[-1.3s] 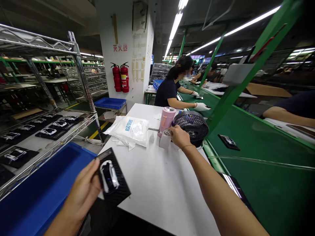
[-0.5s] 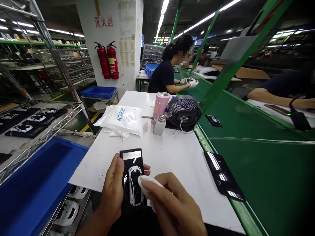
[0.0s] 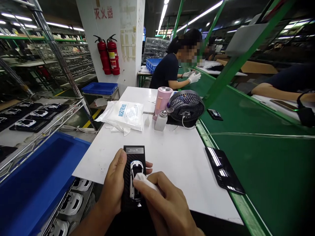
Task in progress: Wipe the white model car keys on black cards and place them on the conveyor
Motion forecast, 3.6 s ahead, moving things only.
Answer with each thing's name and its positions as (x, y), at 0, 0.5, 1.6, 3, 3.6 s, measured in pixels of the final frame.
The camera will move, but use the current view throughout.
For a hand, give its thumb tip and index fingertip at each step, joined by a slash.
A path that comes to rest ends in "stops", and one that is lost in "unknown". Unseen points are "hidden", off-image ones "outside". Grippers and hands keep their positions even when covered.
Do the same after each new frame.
white wiping cloth: (143, 180) (150, 186) (147, 177) (165, 193) (149, 176)
white model car on black card: (135, 178) (135, 177) (139, 187) (135, 173) (134, 176)
left hand: (127, 149)/(139, 154) (128, 150)/(141, 158) (136, 160)/(140, 152) (126, 153)/(132, 153) (129, 159)/(132, 161)
right hand: (149, 195)/(134, 183) (157, 194)/(149, 178) (157, 184)/(141, 175) (169, 188)/(159, 176) (155, 185)/(139, 176)

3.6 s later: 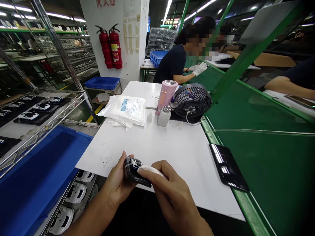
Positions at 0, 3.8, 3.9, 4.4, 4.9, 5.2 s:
white wiping cloth: (150, 171) (175, 150) (168, 189) (151, 190) (138, 194) (155, 200)
white model car on black card: hidden (105, 174) (123, 177) (132, 186) (132, 184) (133, 183)
left hand: (130, 153)/(134, 155) (87, 147)/(95, 144) (111, 145)/(125, 147) (120, 154)/(131, 152) unknown
right hand: (156, 180)/(140, 171) (180, 143)/(174, 133) (179, 190)/(170, 175) (160, 198)/(145, 182) (150, 204)/(131, 194) (165, 198)/(154, 181)

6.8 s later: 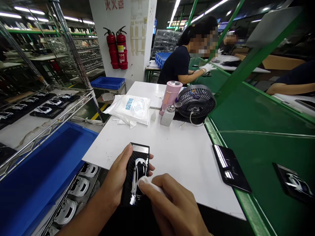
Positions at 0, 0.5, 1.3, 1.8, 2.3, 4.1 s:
white wiping cloth: (148, 184) (163, 178) (156, 179) (176, 174) (171, 176) hidden
white model car on black card: (137, 176) (139, 178) (127, 201) (120, 196) (123, 185) hidden
left hand: (132, 145)/(151, 154) (136, 150)/(144, 149) (137, 160)/(155, 197) (131, 155)/(150, 192) (129, 149)/(146, 169) (128, 157)/(139, 154)
right hand: (158, 190)/(144, 179) (168, 181)/(157, 166) (161, 181)/(145, 179) (177, 184)/(159, 177) (170, 184)/(158, 174) unknown

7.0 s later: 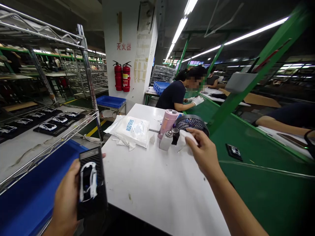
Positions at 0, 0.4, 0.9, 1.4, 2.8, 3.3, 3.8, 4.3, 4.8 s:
white wiping cloth: (185, 140) (157, 202) (157, 209) (160, 215) (150, 207) (153, 208) (162, 225) (167, 227) (154, 219)
white model car on black card: hidden (131, 193) (139, 202) (137, 199) (140, 226) outside outside (135, 201) (135, 202)
right hand: (186, 137)/(185, 132) (164, 208)/(157, 193) (164, 211)/(153, 194) (166, 223)/(152, 210) (161, 216)/(146, 202) (163, 214)/(147, 207) (169, 225)/(153, 222) (174, 222)/(163, 208) (163, 222)/(154, 202)

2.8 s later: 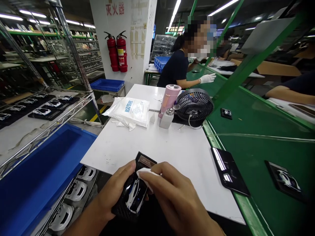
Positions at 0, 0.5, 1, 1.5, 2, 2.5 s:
white wiping cloth: (146, 175) (149, 176) (159, 189) (163, 190) (150, 184) (145, 176)
white model car on black card: (135, 191) (127, 207) (120, 200) (132, 171) (132, 172) (130, 171)
left hand: (136, 162)/(146, 171) (135, 170)/(151, 206) (129, 166)/(144, 198) (125, 152)/(136, 157) (126, 157)/(131, 160) (124, 157)/(128, 156)
right hand: (158, 182)/(142, 171) (159, 181)/(143, 176) (165, 189)/(150, 187) (170, 186)/(160, 175) (159, 187)/(150, 170) (154, 187)/(137, 177)

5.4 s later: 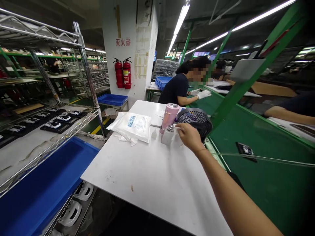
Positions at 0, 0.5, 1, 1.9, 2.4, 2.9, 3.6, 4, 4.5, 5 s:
white wiping cloth: (177, 128) (173, 129) (176, 158) (152, 204) (156, 207) (152, 219) (166, 190) (159, 198) (151, 199) (145, 193)
white model car on black card: hidden hidden (97, 183) (135, 190) (133, 191) (134, 192) (136, 197) (137, 214) (126, 235) (120, 229)
right hand: (176, 128)/(177, 126) (172, 128)/(173, 127) (182, 153)/(178, 146) (161, 206)/(151, 187) (161, 213)/(147, 199) (161, 214)/(151, 203) (170, 200)/(160, 183) (167, 195)/(152, 186) (159, 203)/(144, 200) (153, 204)/(140, 196)

